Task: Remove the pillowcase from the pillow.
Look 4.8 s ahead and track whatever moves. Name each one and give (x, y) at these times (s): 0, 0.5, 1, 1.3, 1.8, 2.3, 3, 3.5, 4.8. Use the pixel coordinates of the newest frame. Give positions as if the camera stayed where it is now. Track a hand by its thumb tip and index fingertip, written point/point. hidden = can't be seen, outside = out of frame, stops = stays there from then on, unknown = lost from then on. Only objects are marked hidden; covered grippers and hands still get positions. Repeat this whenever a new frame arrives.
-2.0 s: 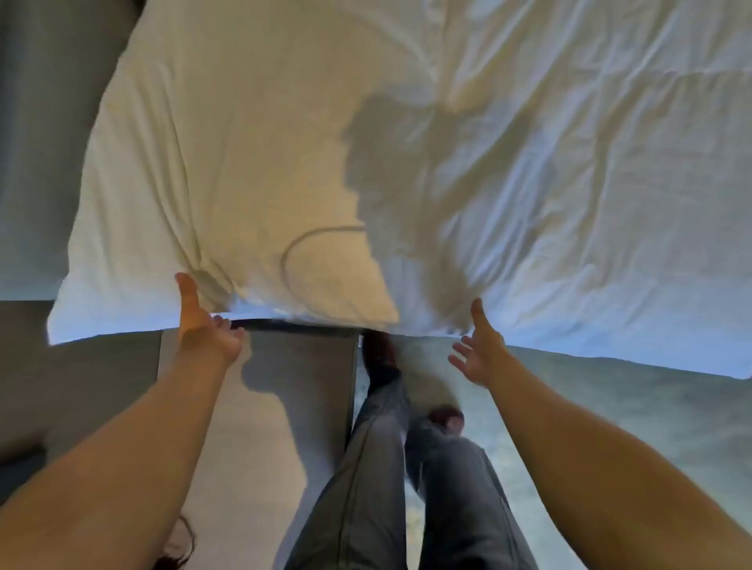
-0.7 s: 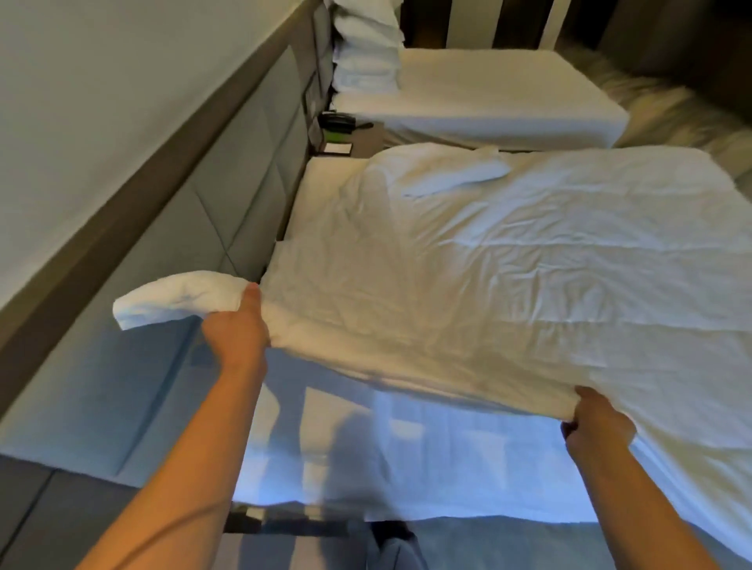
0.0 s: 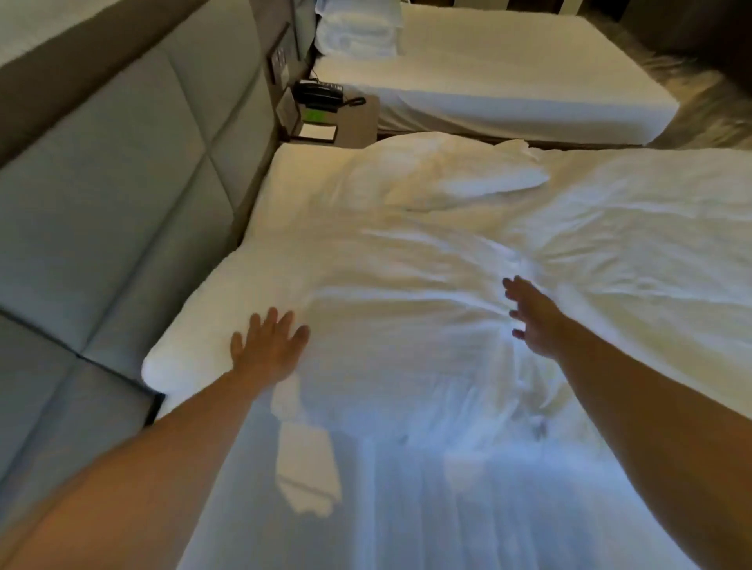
white duvet: (517, 282) (510, 308) (511, 317) (537, 351) (496, 377) (445, 369) (408, 347) (383, 340) (581, 352)
left hand: (304, 324)/(291, 308) (263, 366)/(226, 412) (247, 345)/(242, 345) (139, 472)/(141, 459) outside (167, 380)/(132, 388) (232, 314)/(242, 341) (177, 331)/(152, 341) (574, 426)/(564, 370)
right hand: (501, 275)/(503, 280) (515, 418)/(507, 449) (543, 408)/(528, 416) (604, 468)/(586, 486) (552, 561)/outside (436, 446)/(454, 426) (331, 348)/(358, 354) (312, 331)/(327, 317) outside

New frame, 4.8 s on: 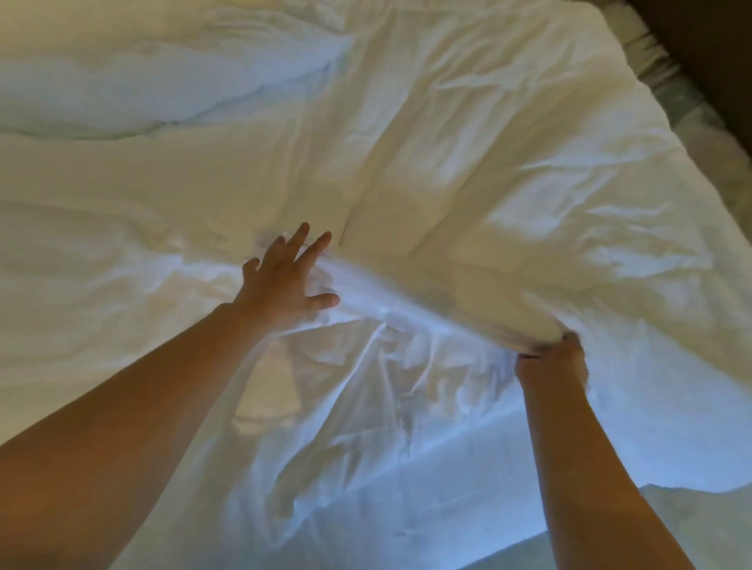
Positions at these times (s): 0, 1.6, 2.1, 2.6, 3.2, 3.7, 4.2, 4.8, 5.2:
white duvet: (388, 223) (525, 217) (566, 191) (567, 202) (530, 226) (623, 244) (611, 238) (717, 208) (696, 205)
left hand: (337, 298)/(327, 235) (561, 339)/(519, 301) (643, 313)/(596, 279) (632, 340)/(591, 291) (738, 342)/(687, 336) (701, 315)/(699, 326) outside/(706, 346) outside outside

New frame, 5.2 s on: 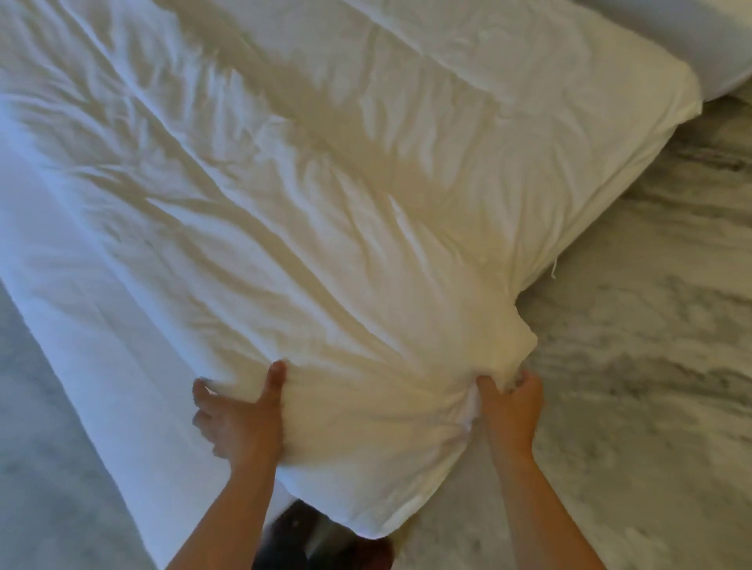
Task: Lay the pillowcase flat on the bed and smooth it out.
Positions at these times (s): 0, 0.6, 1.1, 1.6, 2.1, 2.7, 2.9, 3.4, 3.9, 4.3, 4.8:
white duvet: (341, 200) (343, 185) (371, 172) (387, 194) (385, 192) (407, 174) (437, 151) (500, 95) (520, 81) (511, 88) outside
left hand: (285, 359)/(203, 380) (266, 356)/(237, 390) (315, 399)/(283, 448) (326, 437)/(313, 459) (365, 422)/(338, 473) (467, 210)/(419, 200) (484, 189)/(436, 193) (549, 131)/(504, 145) (548, 137)/(506, 145) (565, 146)/(524, 143) (539, 79)/(533, 111)
right hand: (471, 375)/(504, 373) (414, 246)/(420, 247) (462, 192)/(457, 180) (486, 291)/(485, 286) (499, 287)/(503, 279) (509, 296)/(507, 289) (536, 286)/(518, 279) (668, 72)/(659, 108) (686, 48)/(672, 69) (703, 78)/(698, 83) outside

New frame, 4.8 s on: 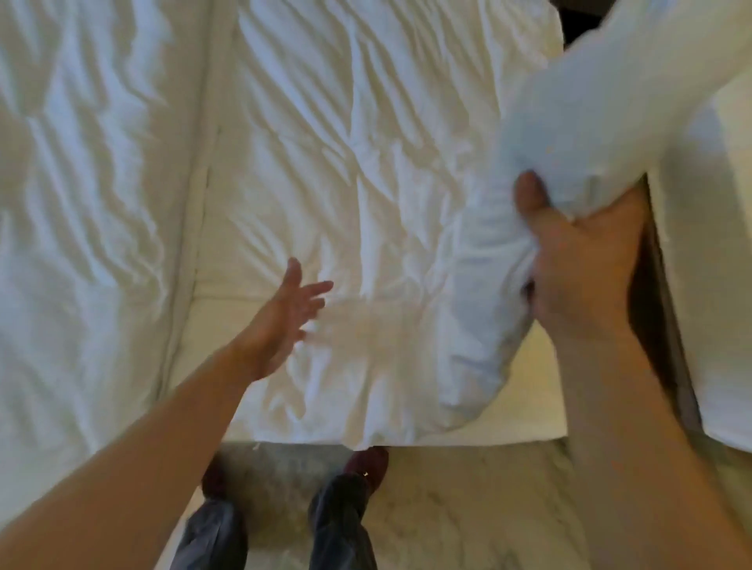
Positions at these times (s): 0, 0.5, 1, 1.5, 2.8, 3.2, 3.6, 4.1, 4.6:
white duvet: (305, 212) (204, 226) (217, 251) (208, 263) (208, 260) (194, 249) (221, 239) (281, 230) (298, 216)
left hand: (297, 256)/(336, 283) (223, 320)/(202, 301) (206, 318)/(188, 313) (203, 345)/(178, 332) (179, 367)/(166, 384) (179, 373)/(163, 362) (105, 367)/(115, 316) outside outside
right hand: (514, 181)/(563, 150) (209, 469)/(176, 418) (418, 392)/(384, 378) (411, 462)/(408, 464) (407, 432)/(413, 440) (391, 461)/(412, 463) (228, 393)/(273, 355) (108, 308)/(171, 291) (149, 291)/(197, 285)

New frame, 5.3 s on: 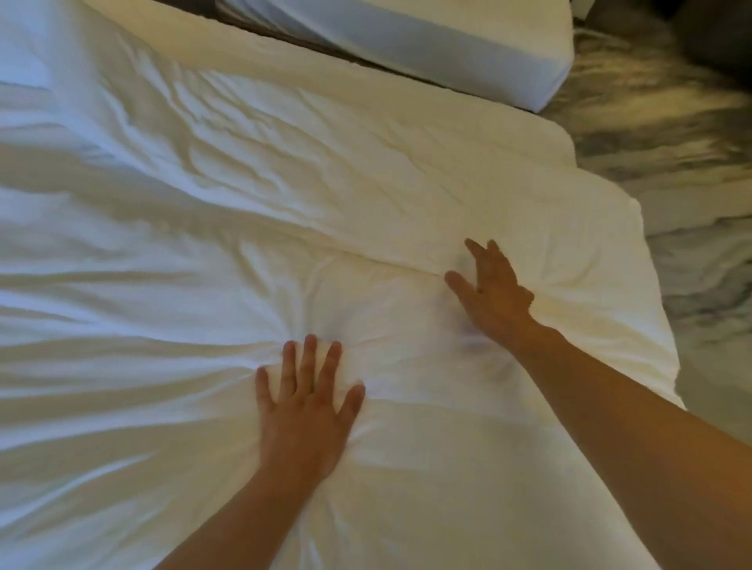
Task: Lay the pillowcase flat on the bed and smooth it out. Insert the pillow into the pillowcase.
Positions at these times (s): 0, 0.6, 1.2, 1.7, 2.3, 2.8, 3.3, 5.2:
white duvet: (317, 306) (317, 306) (317, 306) (256, 255) (224, 256) (204, 255) (147, 223) (14, 148)
left hand: (357, 389)/(333, 349) (217, 275)/(218, 239) (222, 276)/(230, 244) (105, 121)/(125, 155) (99, 159)/(111, 174) (77, 152)/(117, 171) outside outside
right hand: (446, 275)/(465, 244) (312, 268)/(345, 243) (282, 231)/(321, 212) (250, 222)/(279, 205) (246, 222)/(276, 202) (95, 160)/(130, 147) (108, 172)/(142, 155) outside

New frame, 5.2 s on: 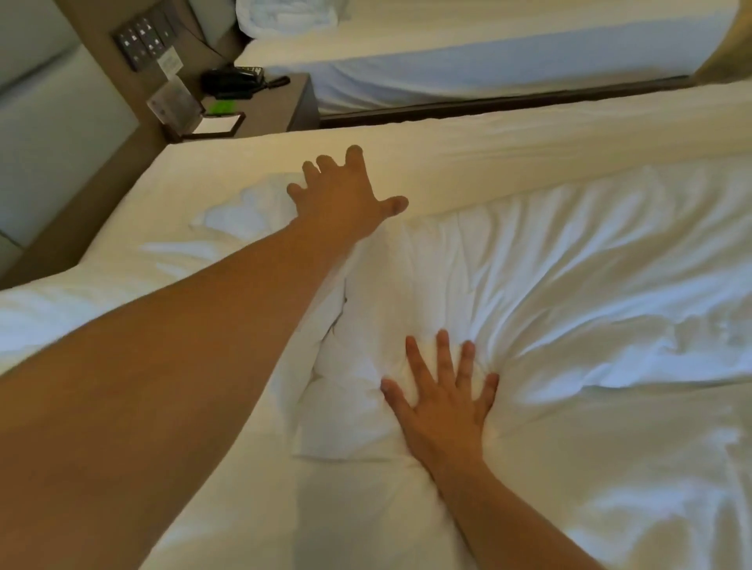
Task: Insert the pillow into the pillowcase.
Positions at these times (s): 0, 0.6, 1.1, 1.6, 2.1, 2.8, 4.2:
white duvet: (505, 376) (388, 384) (287, 392) (160, 414) (218, 389) (218, 351) (193, 388)
right hand: (389, 381)/(415, 337) (395, 389)/(413, 352) (395, 381)/(412, 340) (402, 358)/(433, 328) (71, 341)/(130, 293) (158, 367)/(196, 331) (142, 400)/(205, 359)

